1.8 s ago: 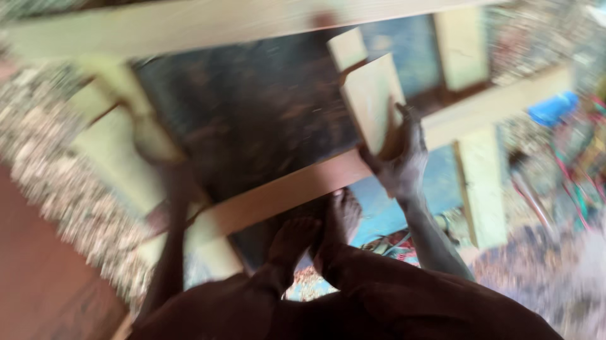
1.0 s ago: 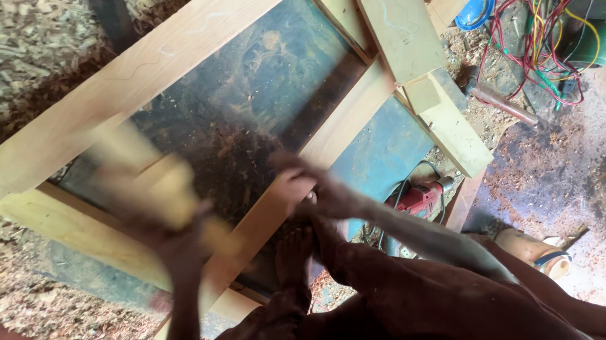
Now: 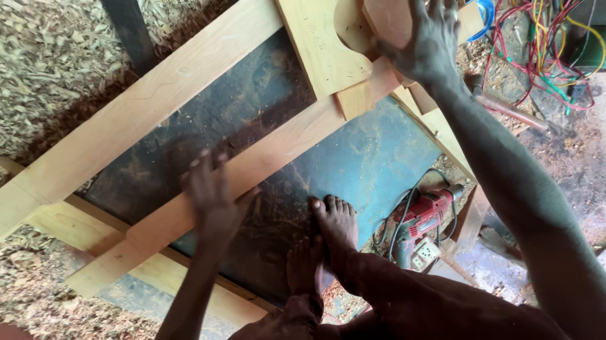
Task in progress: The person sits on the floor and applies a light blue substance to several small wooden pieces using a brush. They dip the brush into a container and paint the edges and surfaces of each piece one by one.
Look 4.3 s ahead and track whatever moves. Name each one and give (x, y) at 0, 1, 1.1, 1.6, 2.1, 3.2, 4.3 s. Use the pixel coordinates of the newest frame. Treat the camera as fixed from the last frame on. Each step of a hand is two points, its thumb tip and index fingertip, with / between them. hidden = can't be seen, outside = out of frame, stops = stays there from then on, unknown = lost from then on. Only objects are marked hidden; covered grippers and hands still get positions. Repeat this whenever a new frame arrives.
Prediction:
curved wooden piece with tenons: (324, 55) (324, 55) (324, 55) (324, 55) (324, 55) (324, 55) (298, 50)
wooden piece with tenons and chalk squiggle: (398, 24) (372, 11) (375, 16) (370, 36) stops
long wooden plank: (279, 151) (264, 119) stops
left hand: (261, 186)/(224, 151) (255, 111)/(227, 69) (247, 100)/(217, 65) (215, 100)/(199, 80) (213, 101)/(202, 85) (217, 101)/(205, 85) (334, 64)/(278, 56)
right hand: (380, 40)/outside (361, 38)/outside (360, 43)/outside outside (406, 19)/(406, 21) unknown

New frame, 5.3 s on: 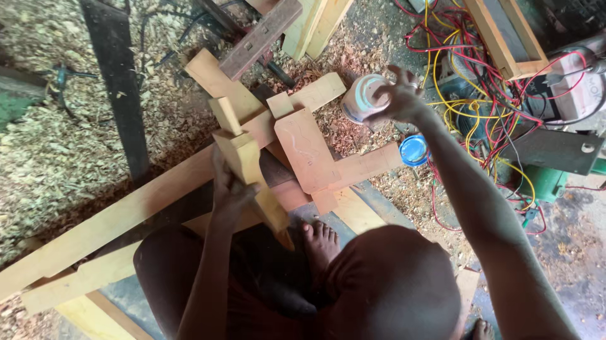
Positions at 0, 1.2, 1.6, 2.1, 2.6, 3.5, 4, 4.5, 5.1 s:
curved wooden piece with tenons: (248, 170) (274, 174) (286, 181) (269, 178) (263, 159) (241, 140) (245, 139) (277, 177) (265, 169)
left hand: (257, 185)/(219, 142) (273, 211)/(260, 145) (277, 231)/(250, 144) (260, 219)/(231, 137) (267, 200)/(229, 130) (262, 181)/(180, 143) (263, 179)/(185, 140) (278, 215)/(246, 145) (275, 217)/(239, 140)
right hand: (371, 129)/(374, 101) (352, 232)/(295, 165) (288, 265)/(227, 209) (274, 258)/(209, 202) (268, 275)/(213, 240) (284, 231)/(248, 201) (277, 231)/(243, 196) (271, 270)/(229, 194) (270, 307)/(224, 242)

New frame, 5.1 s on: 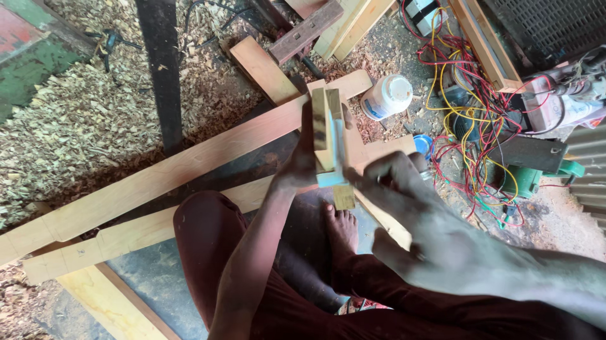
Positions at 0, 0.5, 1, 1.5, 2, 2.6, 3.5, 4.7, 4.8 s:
curved wooden piece with tenons: (330, 142) (329, 138) (321, 143) (314, 145) (340, 160) (303, 132) (317, 142) (329, 136) (329, 137)
left hand: (354, 178)/(332, 102) (354, 174)/(333, 103) (337, 171)/(326, 121) (312, 148)/(330, 121) (351, 161)/(342, 162) (303, 122)/(299, 132) (337, 163)/(328, 133) (343, 153)/(329, 130) (344, 153)/(329, 129)
right hand: (384, 241)/(352, 175) (381, 248)/(353, 183) (364, 243)/(331, 186) (444, 95)/(445, 61) (411, 126)/(403, 94) (411, 123)/(403, 100) (413, 164)/(372, 117) (391, 151)/(372, 119) (398, 149)/(374, 117)

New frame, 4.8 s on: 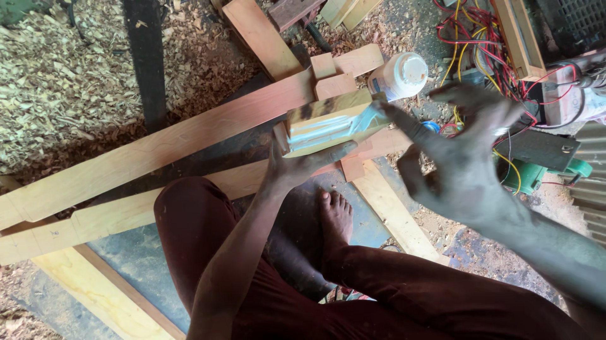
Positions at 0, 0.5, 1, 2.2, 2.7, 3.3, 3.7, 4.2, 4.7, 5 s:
curved wooden piece with tenons: (331, 127) (329, 132) (320, 145) (337, 118) (310, 148) (339, 139) (315, 119) (319, 111) (333, 111) (349, 120)
left hand: (347, 149)/(332, 118) (346, 156)/(338, 132) (333, 172)/(328, 126) (342, 132)/(324, 105) (286, 112)/(329, 124) (318, 122)/(349, 122) (311, 126)/(325, 110) (327, 133)/(331, 108) (357, 167)/(341, 99) (363, 176)/(346, 96)
right hand: (412, 153)/(388, 114) (400, 161)/(381, 128) (390, 175)/(366, 153) (336, 213)/(326, 153) (339, 194)/(367, 134) (414, 100)/(418, 71) (407, 117)/(409, 78) (425, 102)/(426, 77) (413, 149)/(391, 82) (395, 153)/(388, 76)

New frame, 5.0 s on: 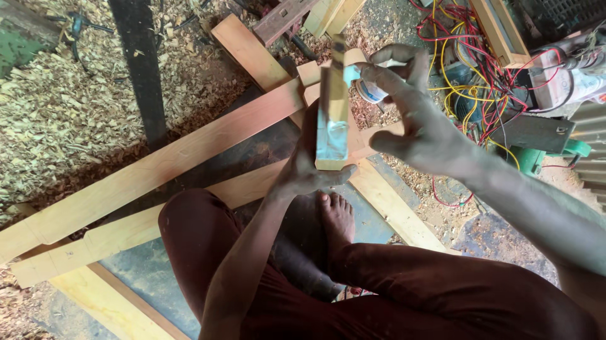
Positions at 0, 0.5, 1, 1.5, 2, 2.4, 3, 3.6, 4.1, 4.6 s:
curved wooden piece with tenons: (333, 118) (341, 119) (342, 118) (332, 112) (340, 109) (293, 108) (324, 132) (306, 114) (326, 141) (327, 144)
left hand: (353, 170)/(328, 96) (355, 176)/(335, 98) (354, 173)/(333, 97) (351, 162)/(321, 94) (353, 160)/(321, 98) (313, 155)/(320, 107) (312, 130)/(317, 133) (290, 102)/(296, 117) (321, 115)/(316, 140) (319, 119)/(316, 142)
right hand: (378, 143)/(360, 73) (395, 142)/(377, 84) (387, 161)/(356, 134) (390, 176)/(361, 152) (379, 161)/(341, 136) (428, 89)/(418, 69) (403, 113)/(394, 79) (411, 100)/(411, 73) (416, 109)/(393, 77) (408, 108)/(380, 95)

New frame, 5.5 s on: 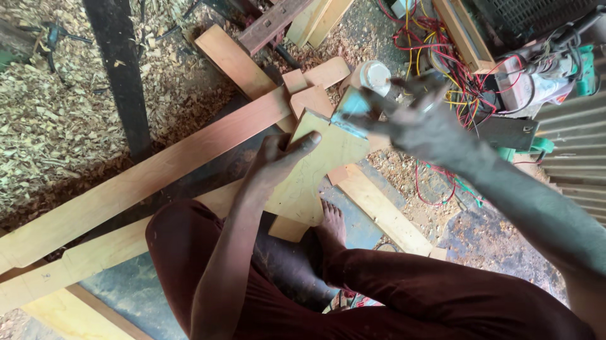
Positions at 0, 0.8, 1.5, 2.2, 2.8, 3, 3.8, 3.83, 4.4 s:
curved wooden piece with tenons: (314, 165) (317, 157) (320, 156) (282, 171) (325, 185) (320, 176) (325, 166) stops
left hand: (317, 135)/(306, 157) (308, 126)/(299, 145) (301, 121)/(291, 147) (297, 143)/(314, 155) (318, 149)/(343, 169) (308, 139)/(339, 152) (310, 129)/(355, 137) (310, 130)/(357, 139) (291, 149)/(350, 166)
right hand: (403, 99)/(358, 95) (411, 115)/(375, 102) (406, 109)/(393, 80) (384, 116)/(381, 77) (394, 99)/(396, 72) (400, 101)/(400, 72) (421, 94)/(407, 70) (419, 99)/(402, 75) (395, 101)/(347, 95)

